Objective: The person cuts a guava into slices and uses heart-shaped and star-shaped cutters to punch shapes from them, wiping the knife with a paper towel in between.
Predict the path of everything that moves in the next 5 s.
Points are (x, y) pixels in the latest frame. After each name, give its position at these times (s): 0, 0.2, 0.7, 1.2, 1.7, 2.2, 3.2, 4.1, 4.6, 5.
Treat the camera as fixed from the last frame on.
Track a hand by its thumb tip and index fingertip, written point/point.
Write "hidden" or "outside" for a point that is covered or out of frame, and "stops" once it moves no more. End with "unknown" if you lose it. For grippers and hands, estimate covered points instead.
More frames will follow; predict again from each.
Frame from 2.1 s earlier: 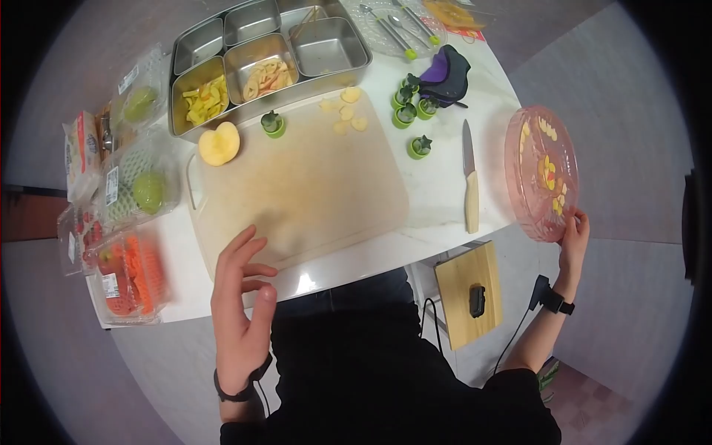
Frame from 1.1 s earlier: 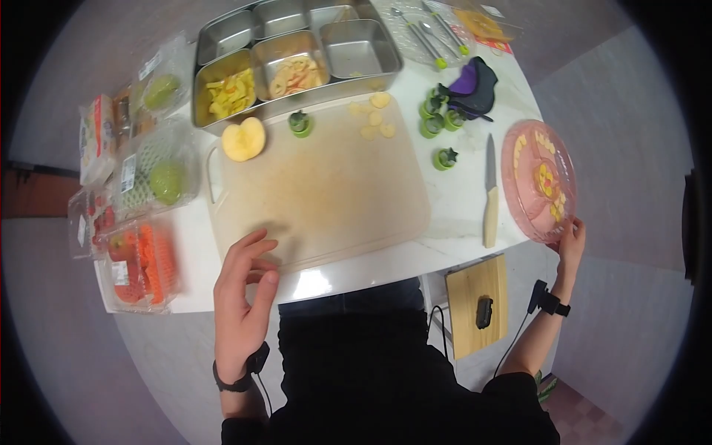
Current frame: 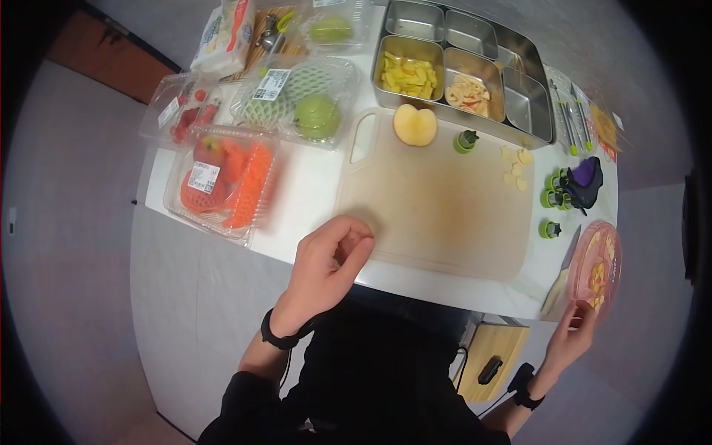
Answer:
left hand: (365, 242)/(366, 239) (330, 251)/(332, 257) (319, 247)/(322, 249) (351, 277)/(356, 273) (349, 289)/(352, 283) (361, 283)/(364, 277) (347, 285)/(351, 277) (334, 263)/(339, 254) (356, 253)/(358, 248) (339, 275)/(338, 266)
right hand: (574, 304)/(578, 302) (558, 301)/(568, 297) (550, 288)/(568, 278) (550, 283)/(561, 280) (545, 295)/(555, 291) (544, 298)/(554, 293) (540, 294)/(552, 290) (547, 292)/(565, 287) (523, 293)/(546, 279) (487, 304)/(510, 292)

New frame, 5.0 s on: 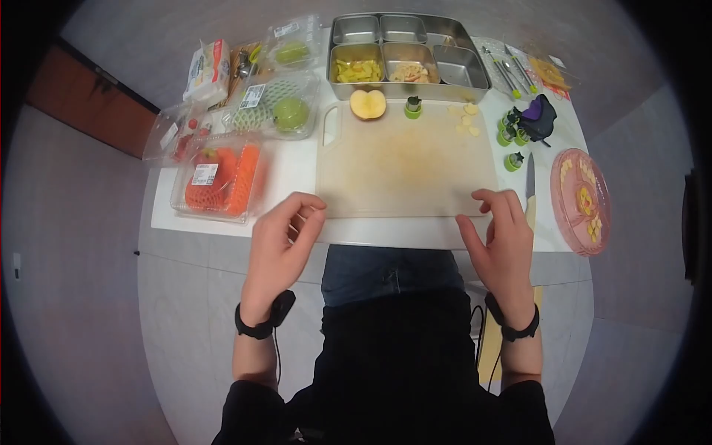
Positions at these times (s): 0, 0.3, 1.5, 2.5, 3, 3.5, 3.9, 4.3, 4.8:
green guava: (290, 113) (290, 113) (290, 113) (290, 113) (289, 117) (286, 122) (376, 150) (407, 165) (394, 170)
left hand: (322, 212)/(320, 207) (294, 188)/(291, 179) (274, 151)/(270, 136) (220, 135)/(225, 113) (230, 120)/(236, 83) (214, 117)/(232, 80) (235, 140)/(242, 116) (384, 186)/(369, 134) (407, 182)/(399, 130)
right hand: (463, 216)/(478, 196) (397, 188)/(412, 175) (318, 134)/(315, 120) (285, 98)/(277, 83) (291, 120)/(273, 96) (289, 135)/(276, 92) (383, 132)/(363, 123) (426, 134)/(390, 144) (407, 172)/(422, 158)

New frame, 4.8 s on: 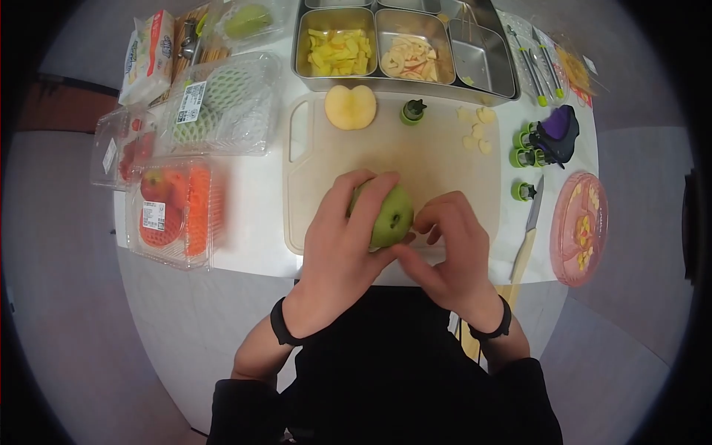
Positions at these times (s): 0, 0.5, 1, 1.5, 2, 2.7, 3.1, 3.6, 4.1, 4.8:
green guava: (382, 215) (379, 211) (382, 223) (367, 197) (364, 190) (356, 186) (383, 199) (382, 194) (380, 192) (377, 188)
left hand: (397, 237)/(395, 179) (384, 234)/(401, 185) (399, 239)/(394, 185) (391, 218)/(360, 161) (385, 214)/(353, 152) (364, 188)/(352, 154) (392, 229)/(389, 166) (385, 223)/(384, 163) (387, 220)/(377, 160) (382, 214)/(371, 153)
right hand: (399, 239)/(420, 224) (401, 226)/(416, 226) (461, 206)/(452, 226) (610, 100)/(604, 94) (615, 85)/(613, 76) (600, 75)/(594, 73) (622, 106)/(613, 99) (526, 248)/(540, 237) (526, 245)/(541, 230) (526, 245)/(541, 230)

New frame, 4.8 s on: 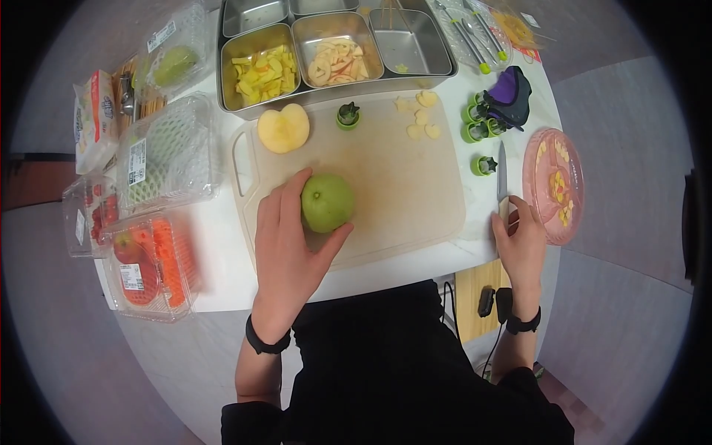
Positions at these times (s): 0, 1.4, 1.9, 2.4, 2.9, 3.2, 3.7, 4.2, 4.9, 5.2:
knife with cream handle: (503, 198) (394, 237) (395, 239) (396, 240) (397, 238) (398, 236) (409, 227) (409, 223) (409, 235) (406, 240)
green guava: (327, 202) (349, 211) (350, 210) (351, 209) (351, 208) (350, 208) (349, 211) (354, 214) (356, 207) (357, 207)
left hand: (338, 226)/(311, 171) (349, 231)/(331, 198) (348, 232)/(331, 199) (346, 230)/(331, 198) (347, 231)/(330, 197) (353, 233)/(328, 194) (366, 240)/(339, 188) (370, 241)/(333, 191) (369, 230)/(335, 189) (363, 230)/(333, 189)
right hand: (499, 218)/(511, 199) (407, 257)/(399, 217) (406, 258)/(399, 220) (404, 257)/(397, 218) (403, 257)/(398, 218) (404, 254)/(399, 216) (418, 244)/(412, 208) (416, 241)/(410, 205) (418, 257)/(411, 212) (414, 262)/(410, 213)

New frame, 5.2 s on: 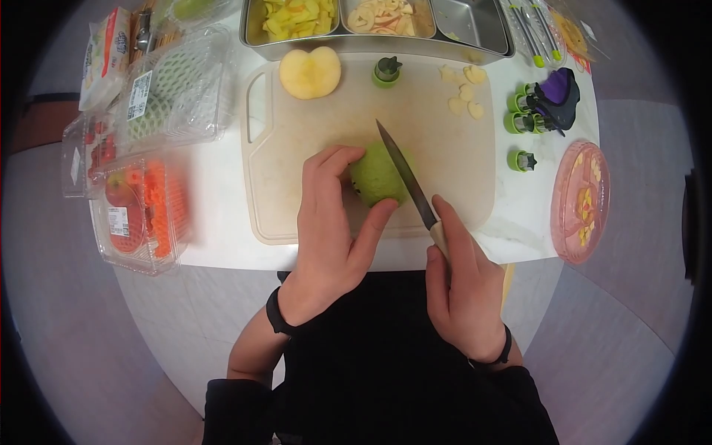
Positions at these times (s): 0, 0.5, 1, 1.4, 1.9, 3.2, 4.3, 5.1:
left hand: (383, 202)/(358, 148) (379, 202)/(363, 155) (380, 202)/(362, 158) (386, 203)/(362, 159) (380, 201)/(372, 165) (383, 198)/(385, 171) (384, 197)/(387, 170) (384, 194)/(389, 180)
right hand: (434, 251)/(443, 194) (429, 255)/(442, 197) (428, 256)/(442, 197) (430, 258)/(440, 200) (424, 256)/(434, 201) (430, 255)/(433, 208) (424, 259)/(431, 212) (417, 254)/(436, 245)

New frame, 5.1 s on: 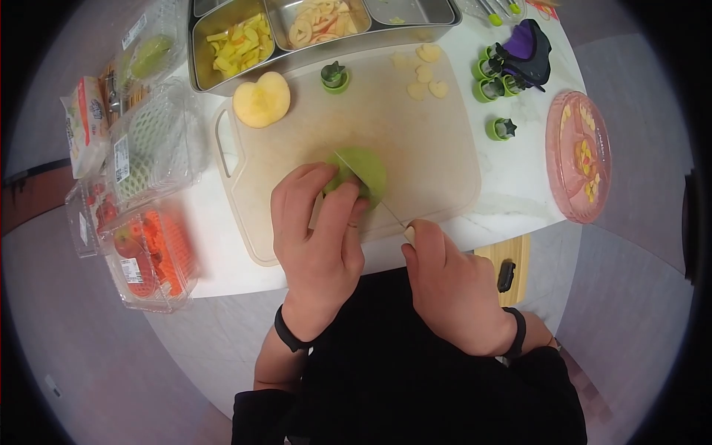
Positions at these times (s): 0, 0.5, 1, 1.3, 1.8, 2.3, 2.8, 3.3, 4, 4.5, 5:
knife with cream handle: (405, 228) (396, 221) (398, 225) (381, 203) (380, 202) (374, 196) (390, 216) (394, 222) (405, 234) (448, 180) (397, 150)
green guava: (356, 178) (353, 177) (352, 177) (352, 181) (350, 178) (346, 173) (362, 189) (353, 182) (339, 172) (331, 190) (306, 206)
pink-fleshed guava half: hidden hidden hidden hidden hidden hidden hidden hidden hidden (356, 151) (344, 126)
left hand: (352, 200)/(350, 186) (350, 203)/(350, 185) (348, 204)/(345, 186) (352, 205)/(348, 188) (338, 195)/(334, 180) (352, 193)/(333, 156) (377, 216)/(366, 166) (349, 197)/(336, 151) (360, 190)/(319, 136) (353, 206)/(328, 136) (329, 239)/(296, 162)
right hand: (401, 251)/(419, 239) (392, 241)/(411, 239) (400, 245)/(413, 244) (402, 231)/(402, 223) (401, 231)/(401, 223) (395, 221)/(397, 216) (413, 239)/(419, 238) (416, 241)/(423, 247) (425, 253)/(427, 250) (436, 201)/(439, 165) (380, 178)/(388, 115)

